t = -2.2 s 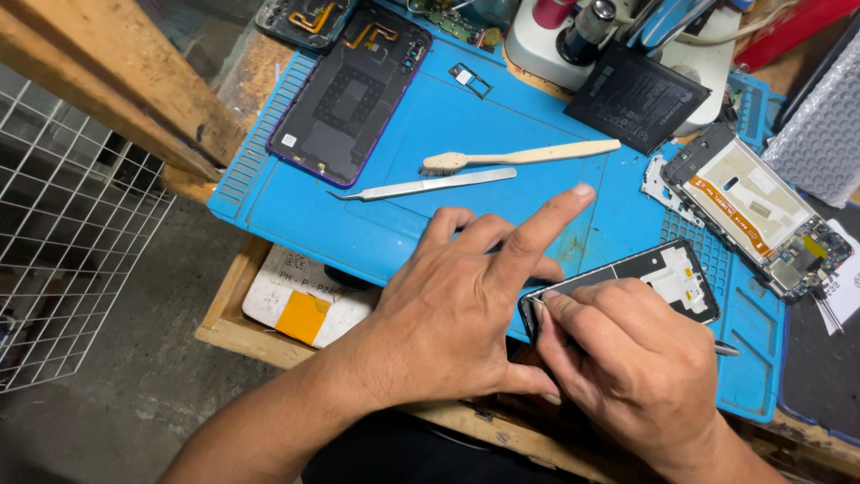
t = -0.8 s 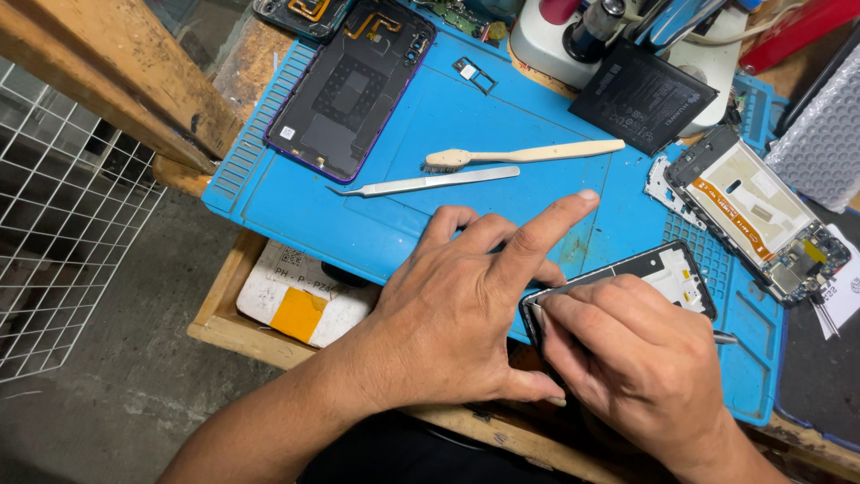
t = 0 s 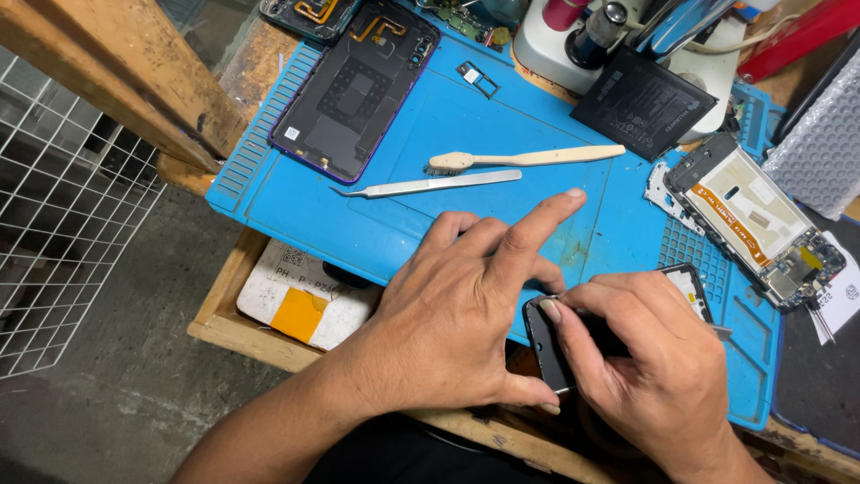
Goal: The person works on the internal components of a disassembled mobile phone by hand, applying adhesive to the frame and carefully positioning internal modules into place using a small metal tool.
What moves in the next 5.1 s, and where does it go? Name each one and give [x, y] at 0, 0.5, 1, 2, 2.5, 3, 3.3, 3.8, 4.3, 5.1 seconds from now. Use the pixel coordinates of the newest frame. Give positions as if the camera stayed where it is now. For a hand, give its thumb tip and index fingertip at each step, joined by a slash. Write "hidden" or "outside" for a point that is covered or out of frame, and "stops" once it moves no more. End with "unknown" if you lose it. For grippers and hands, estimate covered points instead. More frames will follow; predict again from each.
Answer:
left hand: [554, 409]/[571, 191] [552, 406]/[572, 192] [553, 407]/[569, 191] [552, 409]/[576, 201] [550, 408]/[579, 201] [543, 396]/[578, 199] stops
right hand: [552, 312]/[572, 300] [548, 315]/[564, 294] [546, 319]/[560, 297] [551, 316]/[564, 300] [547, 316]/[560, 295] [564, 311]/[575, 290] [556, 308]/[564, 287] [554, 315]/[558, 288] stops

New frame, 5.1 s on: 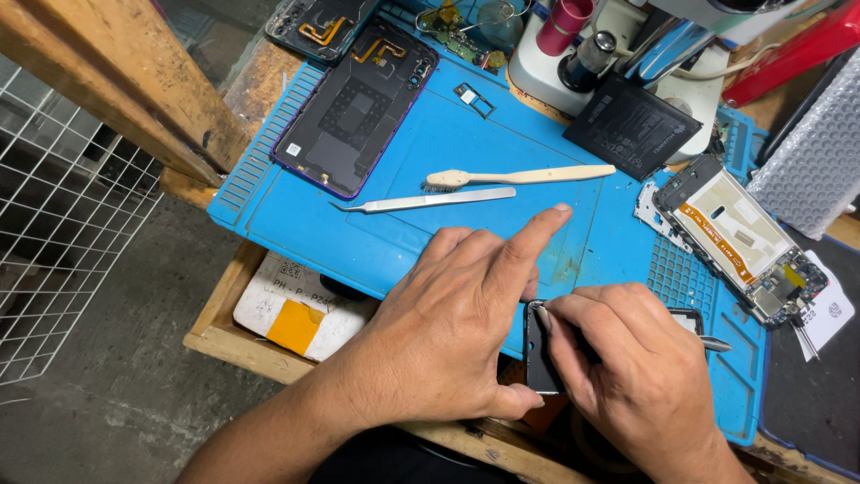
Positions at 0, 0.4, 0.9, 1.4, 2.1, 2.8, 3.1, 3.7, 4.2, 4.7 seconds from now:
small metal scraping blade tool: [633, 325] [634, 324] [634, 325] [633, 325] [630, 325] [629, 324] [629, 324] [631, 322] [629, 325] [666, 321]
left hand: [538, 399]/[560, 207] [535, 400]/[549, 257] [535, 402]/[542, 260] stops
right hand: [549, 325]/[556, 307] [548, 321]/[563, 310] [545, 320]/[564, 315] [545, 326]/[561, 312] [545, 326]/[556, 307] [549, 324]/[557, 305] [551, 328]/[559, 307] [552, 327]/[558, 306] [552, 332]/[556, 310] [589, 328]/[582, 301]

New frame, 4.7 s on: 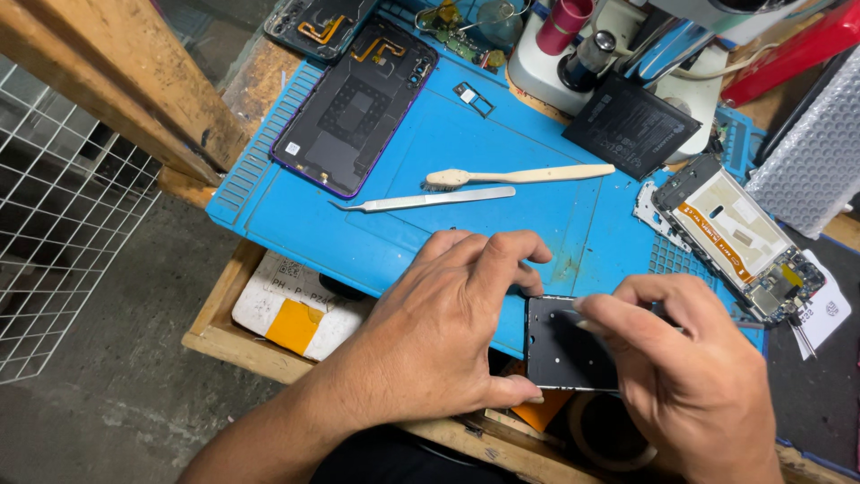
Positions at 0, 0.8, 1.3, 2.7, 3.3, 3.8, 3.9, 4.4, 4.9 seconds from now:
small metal scraping blade tool: [665, 320] [629, 319] stops
right hand: [588, 327]/[582, 300] [551, 322]/[568, 305] [547, 319]/[564, 304] [552, 324]/[568, 305] [550, 322]/[559, 300] [549, 326]/[557, 303] [548, 329]/[554, 306] stops

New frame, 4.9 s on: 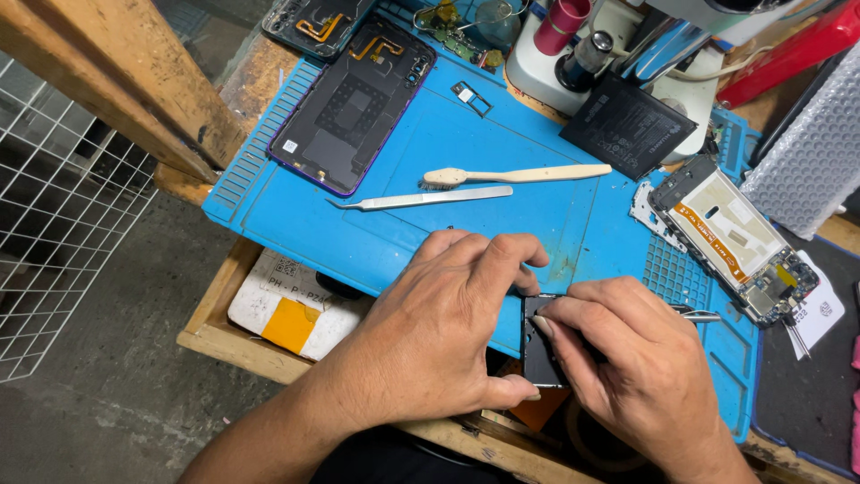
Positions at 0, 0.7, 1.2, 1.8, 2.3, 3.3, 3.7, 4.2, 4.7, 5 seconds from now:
black phone frame: [609, 344] [607, 346] [608, 344] [613, 345] [626, 348] stops
small metal scraping blade tool: [625, 316] [624, 319] [627, 315] [653, 325] [646, 344] [630, 345] [628, 348] [630, 355] stops
right hand: [547, 332]/[552, 308] [546, 332]/[551, 310] [549, 329]/[554, 305] [578, 329]/[592, 311] [572, 350]/[580, 326] [555, 353]/[564, 335] [553, 359]/[558, 340] [562, 352]/[575, 336] [556, 352]/[570, 337] [557, 353]/[566, 335]

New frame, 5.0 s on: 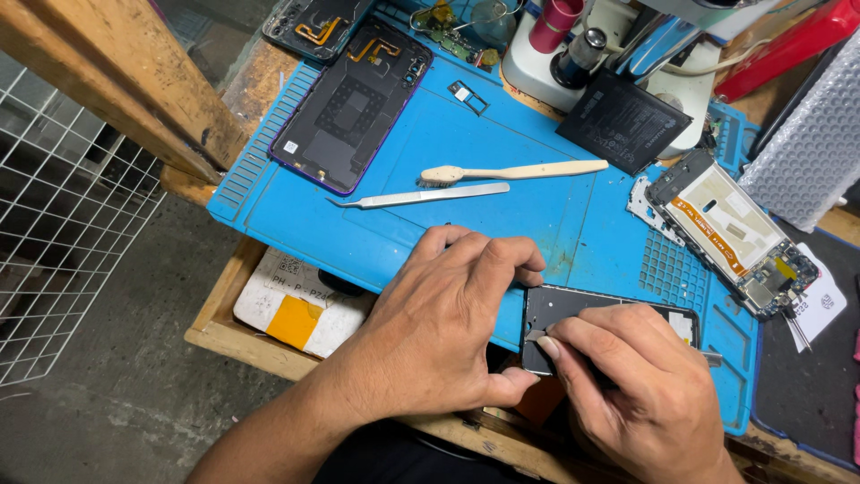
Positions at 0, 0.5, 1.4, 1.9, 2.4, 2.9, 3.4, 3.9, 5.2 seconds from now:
left hand: [528, 374]/[534, 259] [529, 375]/[529, 261] [527, 375]/[530, 261] [527, 378]/[531, 261] [528, 379]/[530, 263] [524, 377]/[532, 264] [528, 378]/[532, 265] [528, 376]/[530, 263] [527, 369]/[527, 281]
right hand: [552, 345]/[560, 328] [552, 351]/[560, 334] [557, 352]/[565, 326] [550, 350]/[557, 332] [552, 352]/[557, 332] [557, 378]/[548, 348] [549, 361]/[552, 338] [564, 349]/[561, 323] [549, 353]/[554, 338]

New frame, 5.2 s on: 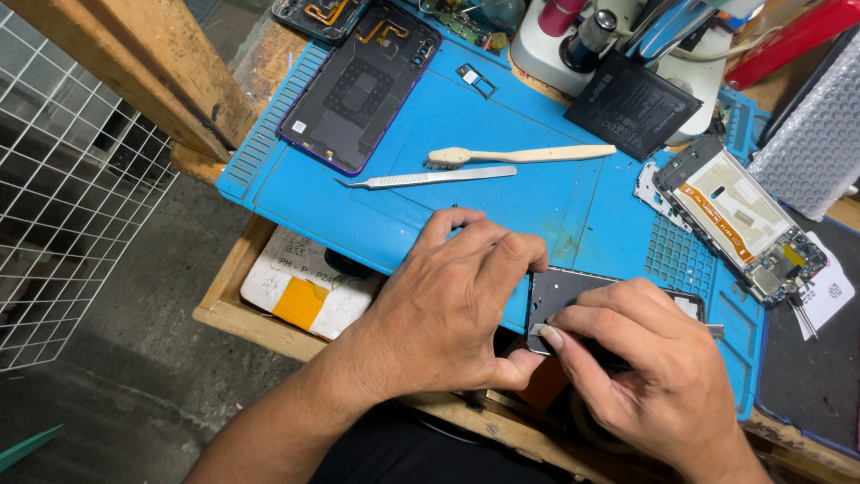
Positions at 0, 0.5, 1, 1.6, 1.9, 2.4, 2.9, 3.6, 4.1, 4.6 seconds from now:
black phone frame: [615, 323] [616, 324] [616, 324] [613, 325] [621, 346] [621, 334] [632, 335] [629, 325] stops
small metal scraping blade tool: [628, 331] [627, 331] [627, 332] [626, 334] [720, 323] [727, 355] [706, 267] [700, 271] [691, 269] [693, 267]
left hand: [532, 353]/[535, 265] [532, 353]/[535, 265] [532, 352]/[537, 265] [533, 355]/[536, 265] [538, 366]/[546, 266] [565, 375]/[584, 226] [632, 456]/[587, 288] [584, 325]/[582, 282] stops
right hand: [555, 338]/[560, 322] [554, 343]/[560, 325] [555, 339]/[564, 325] [560, 346]/[565, 328] [611, 385]/[652, 270] [591, 325]/[676, 296] [618, 246]/[620, 232] [605, 249]/[621, 231] [601, 247]/[611, 225] [614, 250]/[622, 223]

